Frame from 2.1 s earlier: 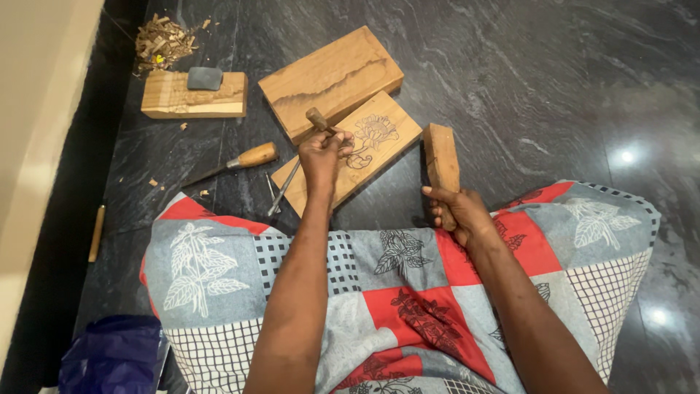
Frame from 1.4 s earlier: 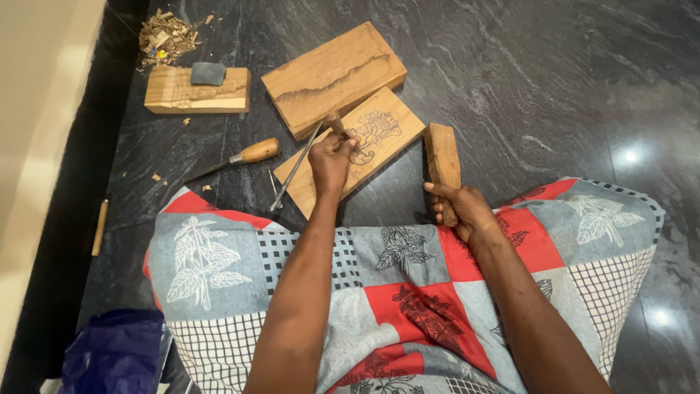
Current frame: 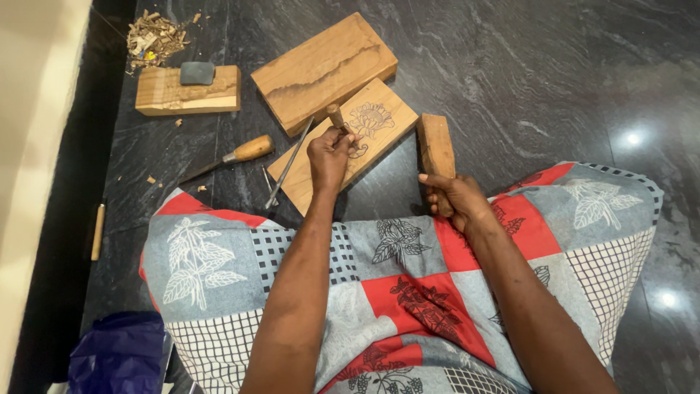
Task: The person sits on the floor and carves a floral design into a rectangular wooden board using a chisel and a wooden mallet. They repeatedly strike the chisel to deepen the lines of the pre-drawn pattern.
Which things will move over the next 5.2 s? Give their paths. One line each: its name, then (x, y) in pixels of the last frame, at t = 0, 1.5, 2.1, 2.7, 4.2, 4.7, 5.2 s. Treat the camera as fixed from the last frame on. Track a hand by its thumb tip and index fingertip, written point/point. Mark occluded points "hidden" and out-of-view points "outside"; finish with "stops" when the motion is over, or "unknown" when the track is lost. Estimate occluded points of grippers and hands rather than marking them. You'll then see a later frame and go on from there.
small wooden-handled carving chisel: (340, 123) (345, 123) (356, 124) (325, 126) (352, 127) (329, 122) (342, 122)
wooden block mallet: (439, 162) (429, 104) (463, 81) (462, 98) (405, 75) (439, 105) (450, 126)
right hand: (423, 177)/(428, 181) (427, 152)/(456, 138) (441, 138)/(473, 124) (445, 150)/(473, 136) (423, 130)/(447, 100) (439, 159)/(468, 139) (445, 178)/(468, 158)

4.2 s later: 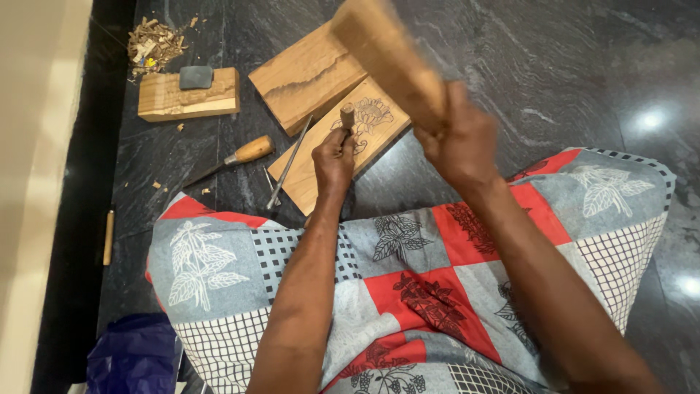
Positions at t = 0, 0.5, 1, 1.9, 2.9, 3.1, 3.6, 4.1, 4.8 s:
small wooden-handled carving chisel: (348, 124) (324, 120) (338, 119) (344, 117) (339, 119) (338, 118) (356, 120) (285, 120) (307, 122)
wooden block mallet: (396, 68) (434, 97) (447, 117) (441, 114) (448, 76) (444, 76) (446, 67) (439, 96) (410, 139)
left hand: (354, 137)/(350, 132) (339, 131)/(340, 130) (352, 135)/(350, 137) (355, 134)/(351, 135) (352, 134)/(349, 137) (353, 132)/(351, 135) (361, 137)/(354, 136) (305, 121)/(305, 121) (324, 129)/(326, 128)
right hand: (417, 123)/(440, 91) (437, 152)/(465, 130) (444, 171)/(467, 150) (436, 169)/(460, 144) (445, 136)/(465, 118) (442, 137)/(462, 120) (440, 126)/(466, 105) (432, 151)/(450, 123) (418, 184)/(436, 161)

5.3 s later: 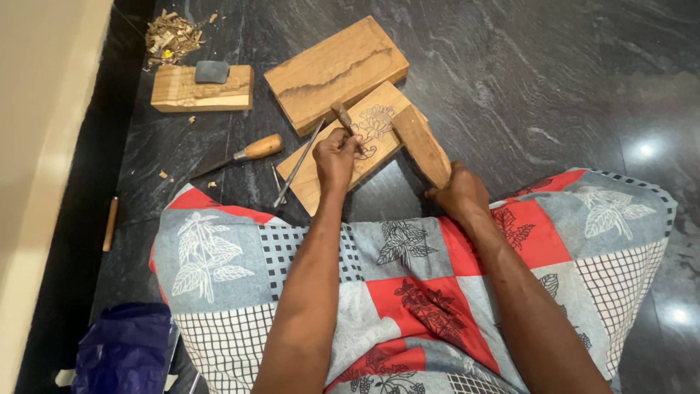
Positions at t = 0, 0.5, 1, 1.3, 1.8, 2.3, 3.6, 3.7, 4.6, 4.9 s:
small wooden-handled carving chisel: (346, 120) (351, 120) (366, 119) (372, 121) (335, 119) (348, 120) (334, 120) (341, 124) (348, 121) (361, 122)
wooden block mallet: (424, 149) (425, 148) (446, 106) (441, 55) (459, 98) (453, 98) (421, 144) (421, 143) (419, 145) (427, 115)
left hand: (358, 137)/(360, 138) (361, 135)/(362, 137) (369, 136)/(366, 135) (373, 138)/(370, 133) (351, 133)/(355, 136) (360, 135)/(360, 136) (348, 131)/(350, 130) (355, 133)/(356, 133) (358, 135)/(361, 138) (366, 137)/(364, 133)
right hand: (428, 195)/(448, 173) (429, 194)/(449, 172) (442, 161)/(467, 136) (445, 101)/(456, 83) (449, 156)/(470, 135) (446, 154)/(465, 135) (423, 189)/(435, 173) (422, 189)/(434, 173) (422, 191)/(434, 172) (430, 168)/(447, 138)

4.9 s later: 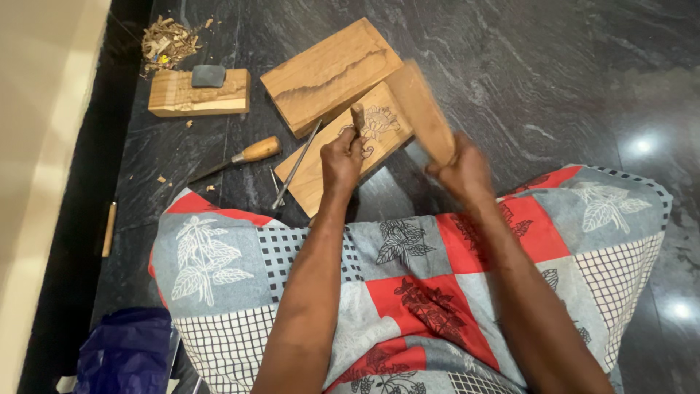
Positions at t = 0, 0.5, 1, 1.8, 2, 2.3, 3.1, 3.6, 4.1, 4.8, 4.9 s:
small wooden-handled carving chisel: (358, 123) (344, 121) (333, 120) (364, 125) (340, 124) (324, 123) (344, 120) (355, 118) (322, 127) (336, 130) (337, 130)
wooden block mallet: (422, 115) (438, 87) (444, 103) (401, 72) (432, 77) (446, 101) (438, 103) (381, 80) (419, 140) (415, 151) (415, 150)
left hand: (362, 137)/(360, 134) (355, 136)/(356, 133) (349, 134)/(353, 134) (365, 138)/(362, 135) (354, 137)/(353, 134) (339, 134)/(342, 132) (353, 134)/(354, 135) (358, 134)/(355, 132) (335, 135)/(337, 132) (348, 142)/(352, 140) (348, 142)/(352, 139)
right hand: (426, 167)/(443, 137) (440, 142)/(460, 114) (443, 158)/(462, 138) (432, 117)/(447, 97) (438, 139)/(459, 113) (442, 157)/(464, 138) (438, 158)/(460, 139) (422, 126)/(429, 104) (435, 186)/(449, 162) (430, 193)/(443, 169) (429, 193)/(443, 169)

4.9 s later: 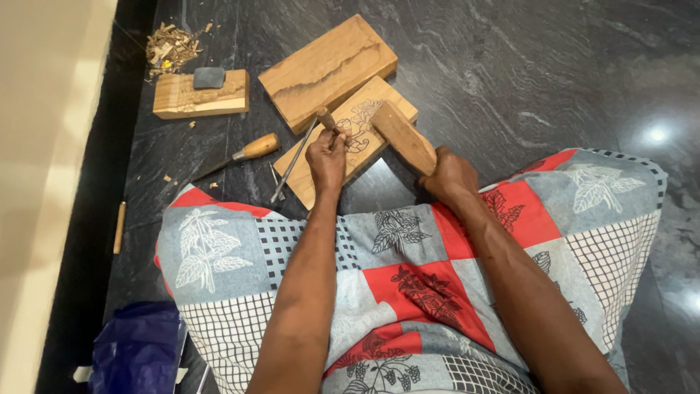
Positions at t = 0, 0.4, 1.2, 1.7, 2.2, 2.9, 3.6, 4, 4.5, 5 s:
small wooden-handled carving chisel: (330, 124) (332, 124) (342, 120) (342, 122) (345, 122) (342, 120) (348, 124) (336, 123) stops
wooden block mallet: (407, 140) (408, 139) (403, 84) (388, 84) (402, 58) (376, 61) (366, 101) (382, 69) (378, 52) (370, 60)
right hand: (423, 181)/(437, 157) (422, 181)/(435, 158) (419, 136)/(440, 109) (418, 136)/(430, 106) (415, 108)/(437, 84) (418, 109)/(430, 78) (415, 113)/(413, 98) (420, 116)/(435, 91) (411, 99)/(419, 78) (418, 107)/(425, 86)

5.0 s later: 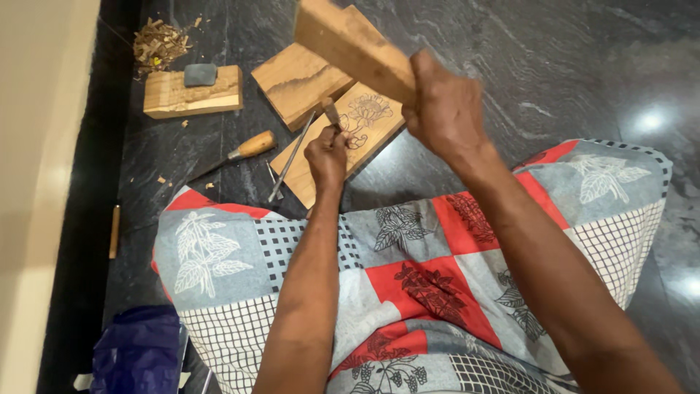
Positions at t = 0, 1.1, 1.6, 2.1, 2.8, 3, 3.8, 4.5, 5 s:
small wooden-handled carving chisel: (334, 118) (306, 119) (313, 116) (317, 118) (322, 122) (321, 120) (345, 125) (326, 122) (327, 121)
wooden block mallet: (361, 51) (402, 134) (401, 135) (401, 134) (402, 133) (403, 132) (366, 104) (410, 92) (416, 68)
left hand: (343, 133)/(344, 131) (323, 126)/(325, 122) (330, 124)/(333, 121) (334, 128)/(335, 122) (338, 131)/(338, 126) (338, 130)/(338, 126) (346, 134)/(346, 123) (340, 131)/(341, 126) (343, 130)/(345, 125)
right hand: (412, 100)/(419, 77) (411, 180)/(428, 154) (411, 181)/(428, 156) (410, 180)/(428, 156) (411, 180)/(429, 154) (411, 179)/(429, 154) (411, 132)/(414, 111) (417, 143)/(444, 123) (417, 127)/(448, 107)

